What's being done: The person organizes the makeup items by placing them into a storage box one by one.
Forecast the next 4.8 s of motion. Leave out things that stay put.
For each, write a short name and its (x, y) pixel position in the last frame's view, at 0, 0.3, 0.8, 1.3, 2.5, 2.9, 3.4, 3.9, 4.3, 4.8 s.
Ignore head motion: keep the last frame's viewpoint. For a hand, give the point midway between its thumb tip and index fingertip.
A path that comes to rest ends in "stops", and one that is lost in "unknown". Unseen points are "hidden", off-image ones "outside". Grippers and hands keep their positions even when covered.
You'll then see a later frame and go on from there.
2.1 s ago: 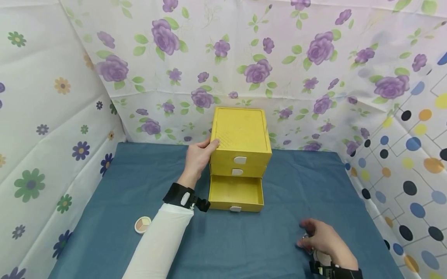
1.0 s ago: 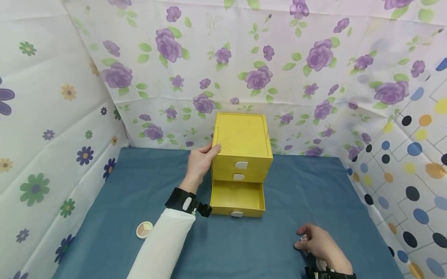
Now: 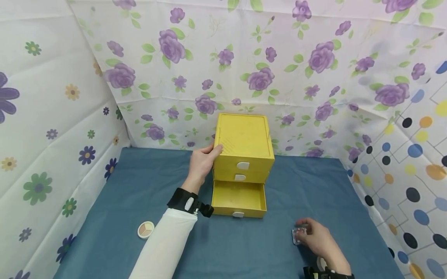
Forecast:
small clear square eyeshadow case: (299, 236) (297, 233) (286, 220) (275, 208) (246, 197) (239, 194) (233, 197) (226, 200) (223, 200) (222, 201)
right hand: (291, 227) (289, 225) (281, 212) (271, 201) (244, 191) (236, 189) (230, 191) (221, 194) (217, 195) (216, 198)

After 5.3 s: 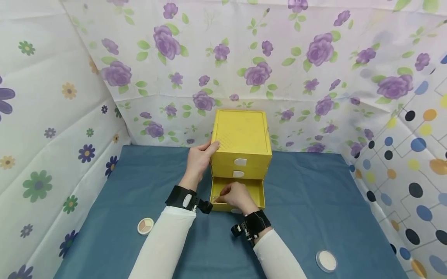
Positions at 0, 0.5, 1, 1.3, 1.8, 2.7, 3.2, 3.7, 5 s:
round white powder compact: (326, 260) (326, 260) (326, 260) (326, 260) (326, 260) (326, 260) (326, 260) (324, 258) (319, 244)
right hand: (216, 197) (217, 194) (218, 184) (220, 180) (240, 187) (313, 230) (322, 249) (317, 251) (310, 238)

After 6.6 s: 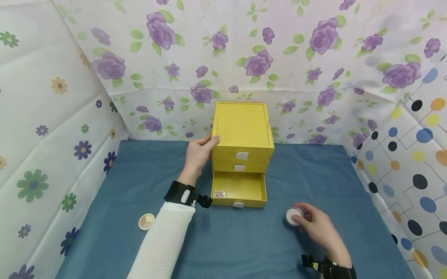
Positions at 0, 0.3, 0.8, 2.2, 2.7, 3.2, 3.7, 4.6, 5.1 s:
round white powder compact: (295, 216) (280, 203) (263, 193) (238, 192) (236, 194) stops
right hand: (287, 207) (273, 195) (257, 186) (232, 185) (229, 188) (229, 189) (228, 189) (235, 174) (274, 136)

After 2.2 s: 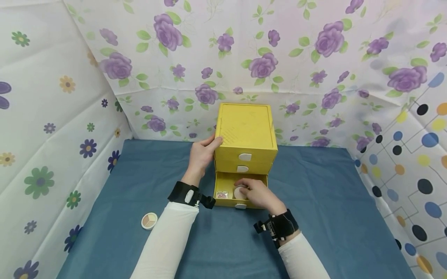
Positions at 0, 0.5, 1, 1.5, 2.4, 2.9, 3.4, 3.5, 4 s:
right hand: (235, 185) (232, 188) (231, 190) (230, 190) (239, 175) (278, 137) (269, 138) stops

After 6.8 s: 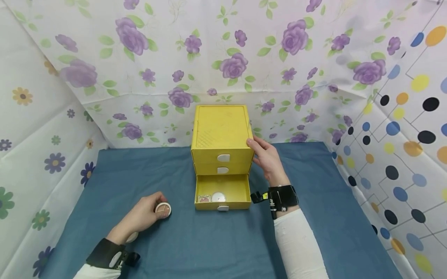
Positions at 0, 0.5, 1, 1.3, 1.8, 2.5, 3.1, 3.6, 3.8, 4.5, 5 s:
small round blush pot with white rim: (163, 210) (168, 207) (184, 200) (196, 196) (211, 191) (219, 194) (229, 193) (232, 195) stops
left hand: (168, 207) (173, 202) (186, 194) (197, 190) (212, 186) (221, 188) (232, 188) (236, 193) stops

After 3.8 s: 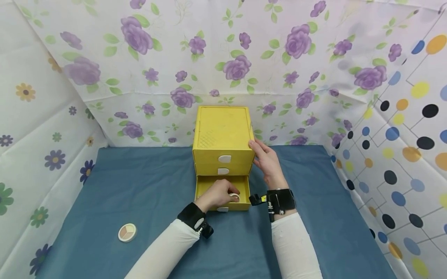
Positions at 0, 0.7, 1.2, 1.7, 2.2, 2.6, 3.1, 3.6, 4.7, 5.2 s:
left hand: (237, 195) (236, 196) (235, 195) (236, 193) (234, 187) (225, 187) (205, 193) (162, 188) (135, 226) (139, 222)

